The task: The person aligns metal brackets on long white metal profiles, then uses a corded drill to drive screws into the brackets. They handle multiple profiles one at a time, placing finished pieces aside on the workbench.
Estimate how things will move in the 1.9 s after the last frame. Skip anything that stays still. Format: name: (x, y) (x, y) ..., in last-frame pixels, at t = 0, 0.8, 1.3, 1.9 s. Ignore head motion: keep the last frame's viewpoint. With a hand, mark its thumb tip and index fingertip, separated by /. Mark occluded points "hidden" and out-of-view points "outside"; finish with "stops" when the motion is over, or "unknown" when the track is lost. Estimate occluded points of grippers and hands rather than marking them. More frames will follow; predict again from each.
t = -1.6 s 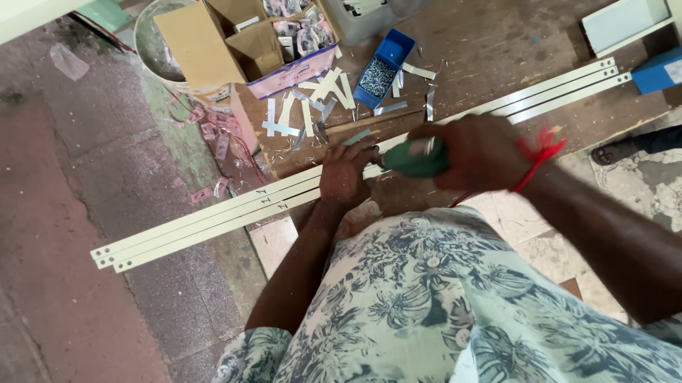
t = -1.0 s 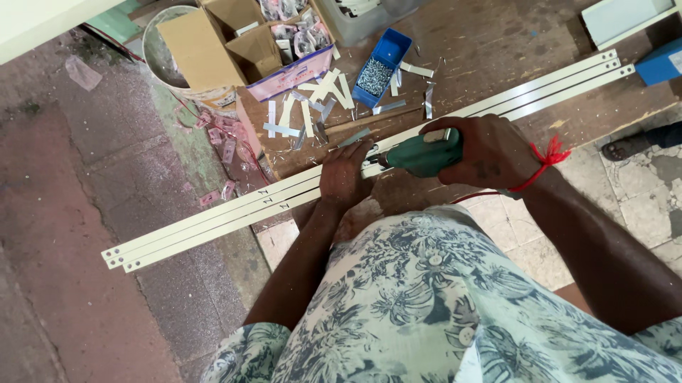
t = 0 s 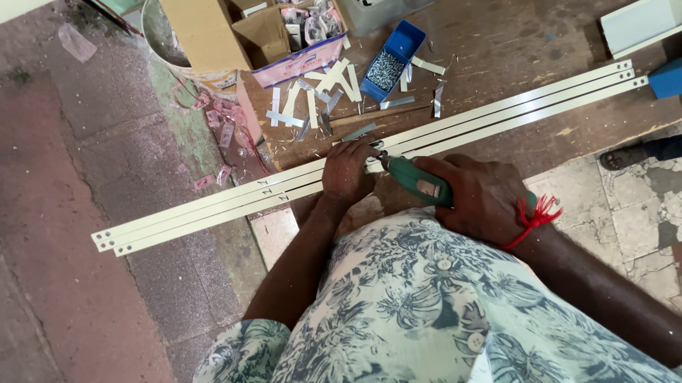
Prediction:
green corded drill: (423, 182) (480, 175) (451, 161) (455, 163)
bundle of white metal profiles: (373, 157) (373, 159) (374, 159) (242, 26)
left hand: (371, 173)/(375, 154) (370, 172)/(372, 144) (373, 180)/(361, 140) (220, 87)/(162, 17)
right hand: (440, 206)/(419, 160) (491, 189)/(486, 157) (463, 172)/(480, 137) (466, 164)/(482, 133)

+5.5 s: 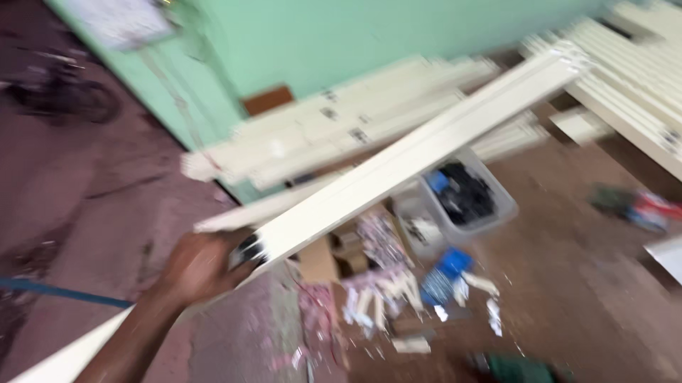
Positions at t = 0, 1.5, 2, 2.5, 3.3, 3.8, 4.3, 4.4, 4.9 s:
green corded drill: (517, 369) outside outside outside stops
bundle of white metal profiles: (261, 245) (409, 372) (403, 328) (405, 353) (405, 357) (403, 357) (405, 356) (405, 357) (413, 356)
small flat metal strip: (415, 337) (415, 337) (415, 337) (415, 337) (407, 330) (406, 355) (434, 329) (437, 328) (445, 347)
left hand: (249, 266)/(253, 237) outside/(394, 351) (393, 352)/(386, 316) (392, 375)/(383, 337) (396, 378)/(386, 342) (394, 382)/(386, 342) (395, 382)/(387, 344) (399, 367)/(390, 333) (410, 344)/(410, 343)
right hand: (531, 376)/(553, 338) outside/(539, 373) outside/(539, 370) (475, 376)/(465, 355) (422, 319)/(421, 312) (414, 357)/(418, 371) (443, 328)/(442, 340) (446, 327)/(442, 336) (452, 346)/(447, 354)

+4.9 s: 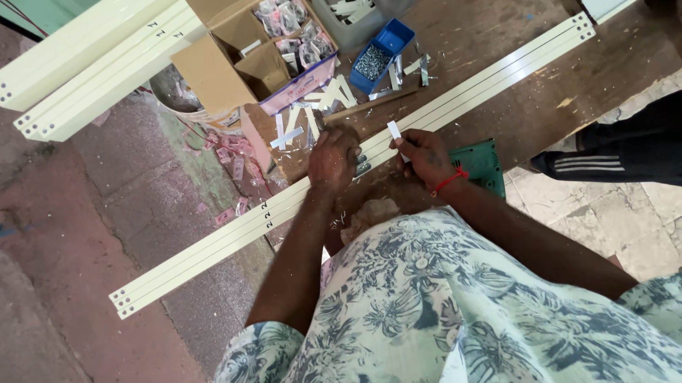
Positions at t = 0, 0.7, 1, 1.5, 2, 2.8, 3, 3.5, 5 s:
small flat metal strip: (397, 138) (384, 151) (388, 147) (366, 132) (372, 128) (372, 128) (372, 128) (363, 161) (368, 151)
left hand: (356, 152)/(355, 150) (345, 155)/(351, 137) (359, 167)/(356, 160) (348, 165)/(354, 160) (363, 164)/(360, 153) (343, 142)/(344, 136) (343, 156)/(340, 131) (360, 182)/(346, 149) (350, 188)/(339, 150)
right hand: (397, 139)/(392, 149) (388, 155)/(381, 160) (391, 154)/(384, 156) (370, 139)/(369, 131) (373, 138)/(375, 144) (374, 137)/(379, 145) (376, 137)/(377, 144) (365, 164)/(372, 166) (380, 160)/(375, 166)

